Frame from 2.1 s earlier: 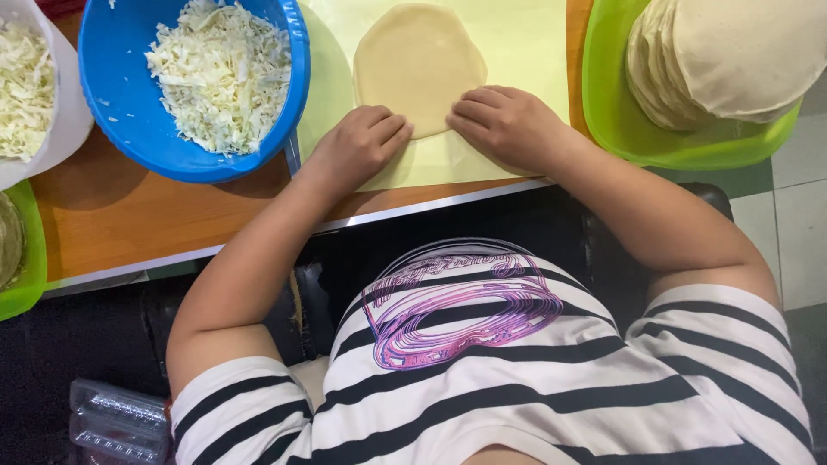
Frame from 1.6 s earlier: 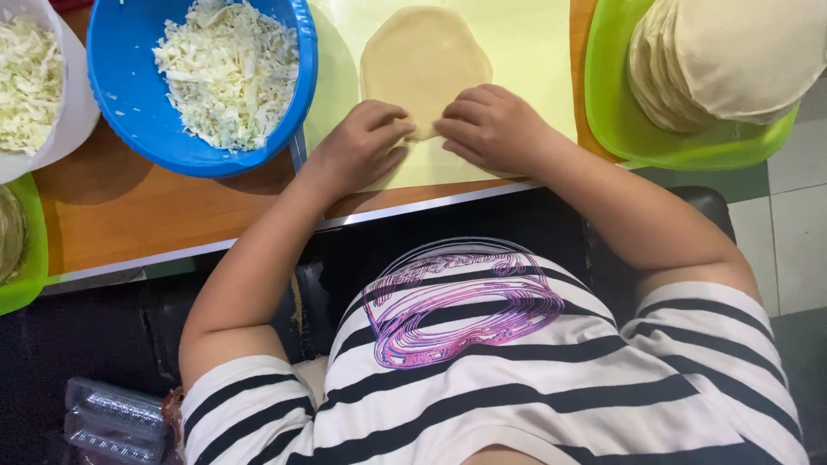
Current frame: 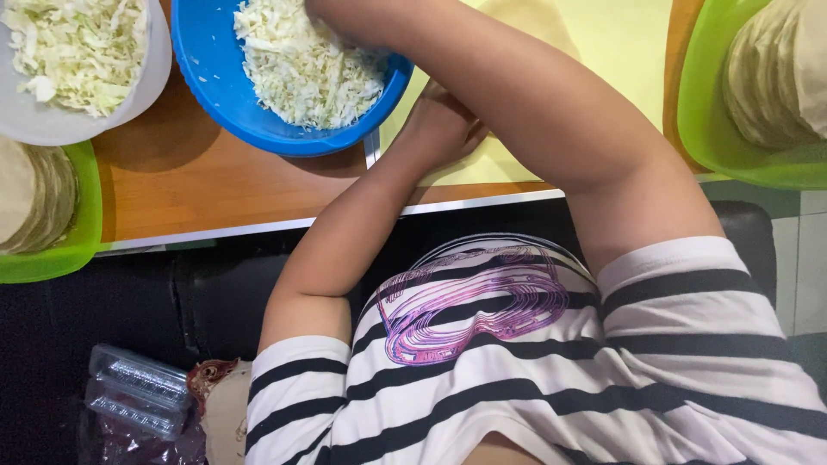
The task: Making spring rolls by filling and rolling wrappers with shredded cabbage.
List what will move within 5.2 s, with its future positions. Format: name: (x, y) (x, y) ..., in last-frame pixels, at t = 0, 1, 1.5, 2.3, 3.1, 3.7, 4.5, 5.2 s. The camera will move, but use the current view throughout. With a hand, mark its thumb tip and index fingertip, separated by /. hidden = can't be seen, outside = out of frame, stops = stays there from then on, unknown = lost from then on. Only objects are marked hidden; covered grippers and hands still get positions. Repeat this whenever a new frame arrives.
pinch of shredded cabbage: hidden hidden (301, 18) hidden (493, 101) stops
left hand: (490, 121)/(493, 104) (480, 117)/(487, 96) (481, 119)/(483, 101) (472, 105)/(482, 94) (475, 120)/(473, 103) (472, 110)/(470, 100) (474, 117)/(472, 98) (475, 115)/(479, 86)
right hand: (310, 8)/(313, 0) (323, 46)/(315, 38) (305, 36)/(294, 20) unknown

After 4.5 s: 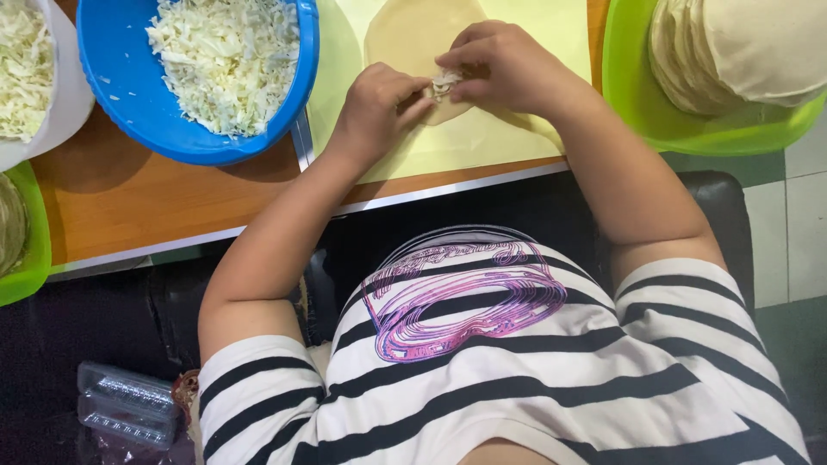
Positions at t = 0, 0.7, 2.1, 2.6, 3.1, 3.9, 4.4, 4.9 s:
round spring roll wrapper: (425, 46) (425, 46) (425, 46) (425, 46) (425, 46) (447, 50) (436, 37) (440, 45)
left hand: (429, 104)/(426, 85) (430, 102)/(430, 72) (447, 102)/(441, 65) (435, 97)/(432, 58) (442, 112)/(443, 89) (446, 133)/(450, 75) (441, 100)/(448, 45) (439, 88)/(440, 23)
right hand: (451, 96)/(442, 65) (455, 94)/(447, 68) (459, 28)/(453, 20) (266, 39)/(239, 27) (451, 51)/(449, 28) (469, 121)/(469, 113) (462, 84)/(459, 73) (458, 72)/(454, 64)

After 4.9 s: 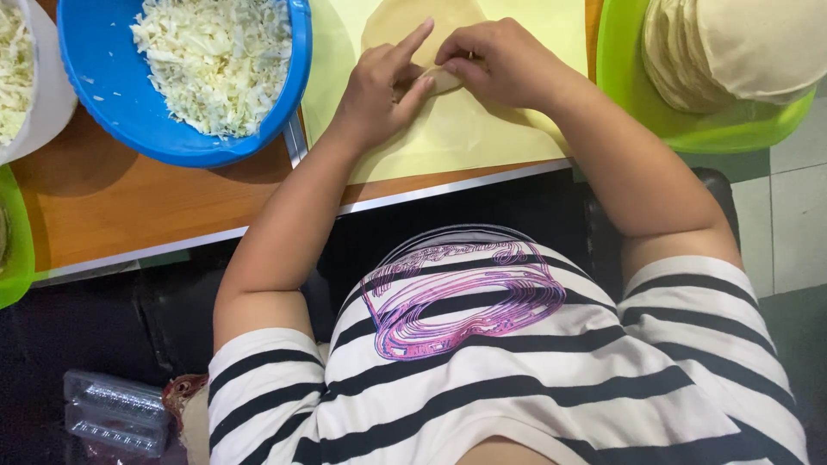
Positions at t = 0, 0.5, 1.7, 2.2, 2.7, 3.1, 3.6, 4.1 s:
round spring roll wrapper: (426, 39) (419, 34) (431, 33) (429, 32) (425, 32) (422, 35) (422, 37) (387, 50)
left hand: (429, 84)/(430, 19) (427, 76)/(430, 60) (403, 92)/(437, 57) (402, 100)/(416, 73) (413, 128)/(426, 74) (460, 131)/(422, 70) (469, 109)/(426, 64) (473, 112)/(433, 64)
right hand: (448, 68)/(444, 60) (445, 59)/(444, 50) (486, 88)/(456, 47) (493, 90)/(461, 50) (490, 96)/(465, 51) (487, 95)/(469, 53) (479, 98)/(466, 49) (402, 40)/(396, 27)

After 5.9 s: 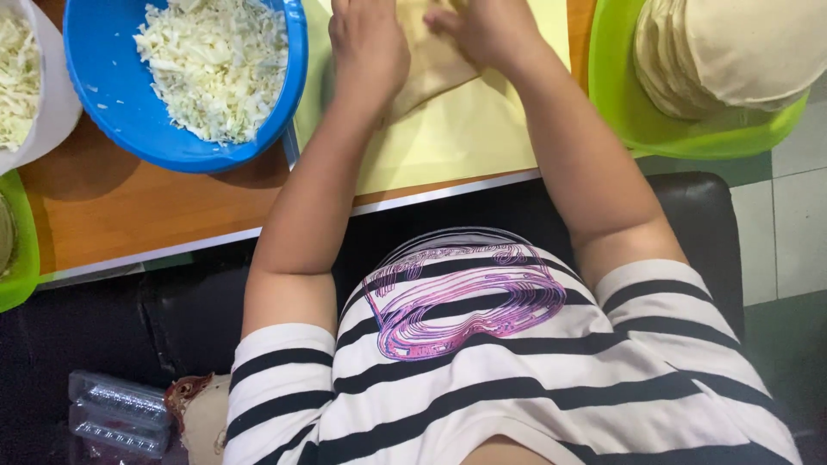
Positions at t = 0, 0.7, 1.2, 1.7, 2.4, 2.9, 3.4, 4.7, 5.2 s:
round spring roll wrapper: (429, 59) (422, 65) (424, 62) (439, 50) (415, 40) (426, 47) (419, 71) (413, 73) (408, 72)
left hand: (401, 21)/(391, 5) (417, 21)/(411, 0) (407, 25)/(404, 2) unknown
right hand: (429, 18)/outside (438, 33)/(453, 18) (461, 58)/(480, 51) (460, 53)/(483, 18) (452, 61)/(469, 18) (434, 87)/(435, 63) (433, 93)/(434, 81) (444, 103)/(440, 93) (443, 103)/(440, 93)

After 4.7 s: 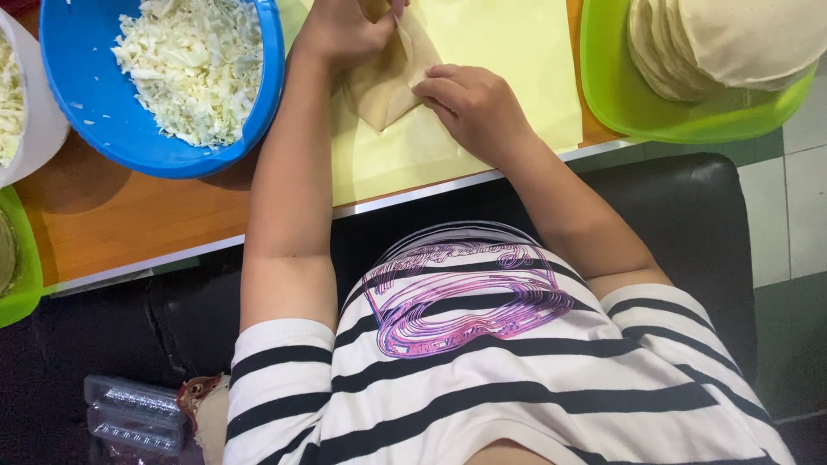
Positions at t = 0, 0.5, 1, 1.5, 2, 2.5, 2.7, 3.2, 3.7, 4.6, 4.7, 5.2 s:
round spring roll wrapper: (393, 70) (391, 68) (394, 70) (405, 48) (412, 46) (412, 43) (412, 44) (377, 60) (385, 58) (401, 49) (401, 46) (410, 46)
right hand: (427, 99)/(421, 89) (426, 99)/(422, 89) (427, 100)/(417, 92) (424, 106)/(414, 96) (429, 92)/(424, 81) (424, 102)/(413, 74) (426, 90)/(414, 58) (417, 90)/(405, 69) (379, 131)/(359, 112) (418, 94)/(410, 84) (420, 94)/(412, 84) (432, 91)/(423, 78)

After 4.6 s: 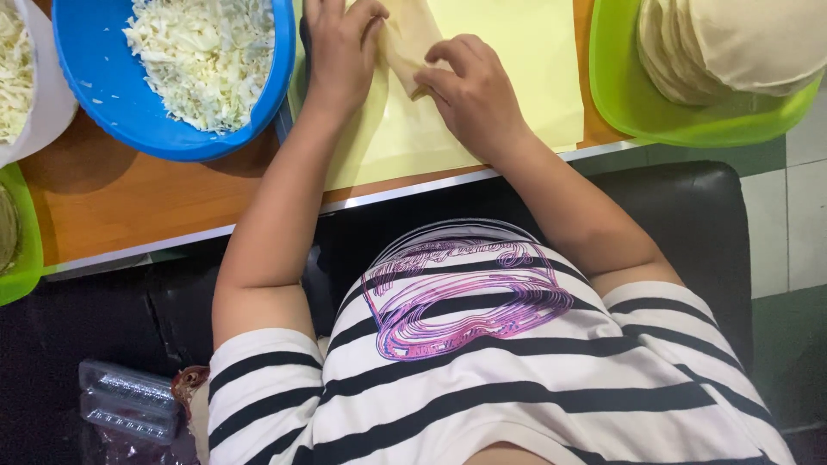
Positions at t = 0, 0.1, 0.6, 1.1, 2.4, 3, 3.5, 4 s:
left hand: (378, 21)/(378, 13) (382, 21)/(383, 12) (399, 9)/outside (408, 5)/outside (409, 71)/(410, 36) (417, 75)/(408, 53) (393, 39)/(385, 35) (396, 42)/(400, 32)
right hand: (427, 91)/(420, 80) (429, 90)/(422, 80) (441, 88)/(433, 74) (441, 88)/(433, 71) (445, 90)/(429, 70) (434, 59)/(431, 41) (423, 24)/(423, 7) (454, 9)/(441, 0)

